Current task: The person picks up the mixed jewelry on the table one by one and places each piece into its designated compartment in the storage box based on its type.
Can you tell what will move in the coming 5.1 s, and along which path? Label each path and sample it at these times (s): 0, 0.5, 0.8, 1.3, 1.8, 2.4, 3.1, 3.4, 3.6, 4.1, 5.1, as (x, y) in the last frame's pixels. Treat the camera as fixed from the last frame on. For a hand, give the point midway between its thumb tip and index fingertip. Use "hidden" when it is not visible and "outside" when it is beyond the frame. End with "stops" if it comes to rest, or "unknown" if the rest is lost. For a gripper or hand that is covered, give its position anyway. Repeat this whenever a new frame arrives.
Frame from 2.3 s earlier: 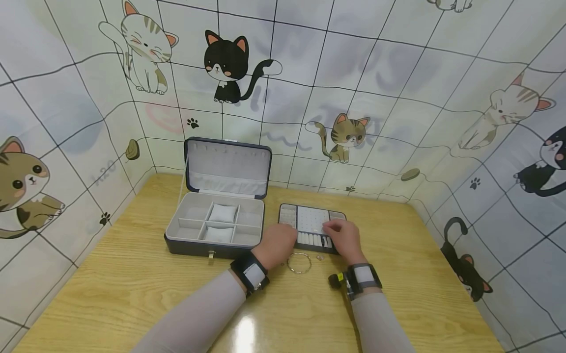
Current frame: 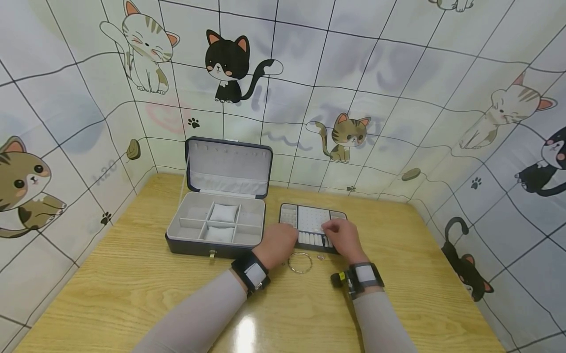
small gold earring: (320, 258) (320, 258) (320, 258) (320, 258) (320, 258) (320, 259) (320, 258) (319, 258) (319, 256) (323, 250) (334, 229)
right hand: (327, 229) (329, 228) (329, 230) (321, 245) (322, 255) (324, 256) (328, 257) (323, 258) (323, 255) (327, 245) (339, 223)

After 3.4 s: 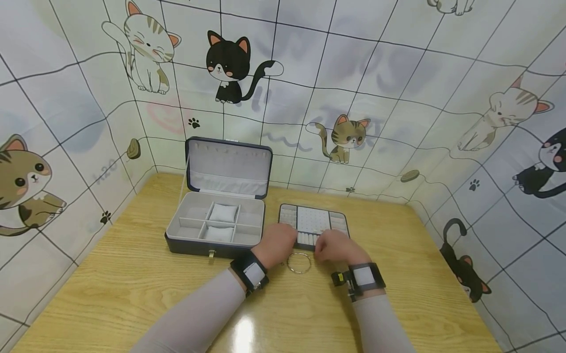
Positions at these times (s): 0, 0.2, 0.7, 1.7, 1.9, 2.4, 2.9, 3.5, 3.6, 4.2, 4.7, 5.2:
small gold earring: (318, 259) (318, 256) (322, 250) (334, 230) (333, 229) (333, 229) (333, 229) (332, 228) (331, 228) (328, 220) stops
right hand: (322, 259) (322, 256) (326, 245) (338, 223) (338, 223) (337, 222) (335, 222) (335, 223) (334, 222) (331, 220) stops

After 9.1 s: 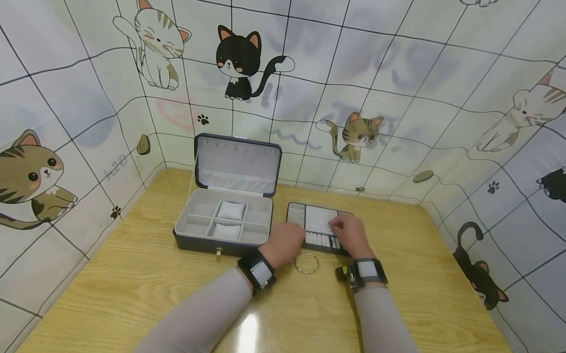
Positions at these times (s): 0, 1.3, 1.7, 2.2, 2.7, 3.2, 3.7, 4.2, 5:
right hand: (334, 225) (337, 221) (326, 235) (318, 258) (313, 268) (316, 271) (313, 274) (313, 276) (317, 262)

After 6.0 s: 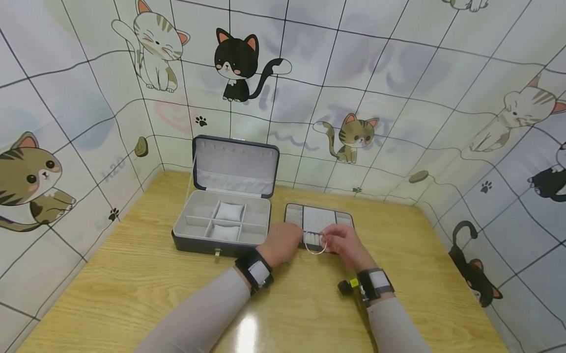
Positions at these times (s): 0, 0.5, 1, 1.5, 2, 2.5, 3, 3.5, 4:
thin gold bangle: (315, 243) (315, 238) (314, 237) (312, 235) (311, 235) (308, 233) (285, 212) (261, 205) (254, 208)
left hand: (298, 241) (299, 241) (306, 231) (311, 223) (310, 228) (307, 225) (284, 204) (261, 197) (253, 200)

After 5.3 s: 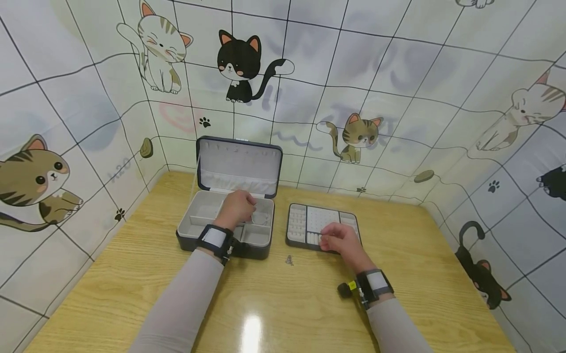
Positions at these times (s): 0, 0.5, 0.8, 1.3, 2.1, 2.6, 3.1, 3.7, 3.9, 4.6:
left hand: (257, 207) (256, 209) (257, 209) (259, 208) (265, 200) (273, 204) (276, 206) (281, 209) stops
right hand: (326, 236) (326, 236) (326, 236) (323, 235) (304, 251) (295, 263) (299, 267) (305, 261) (309, 260) (316, 261)

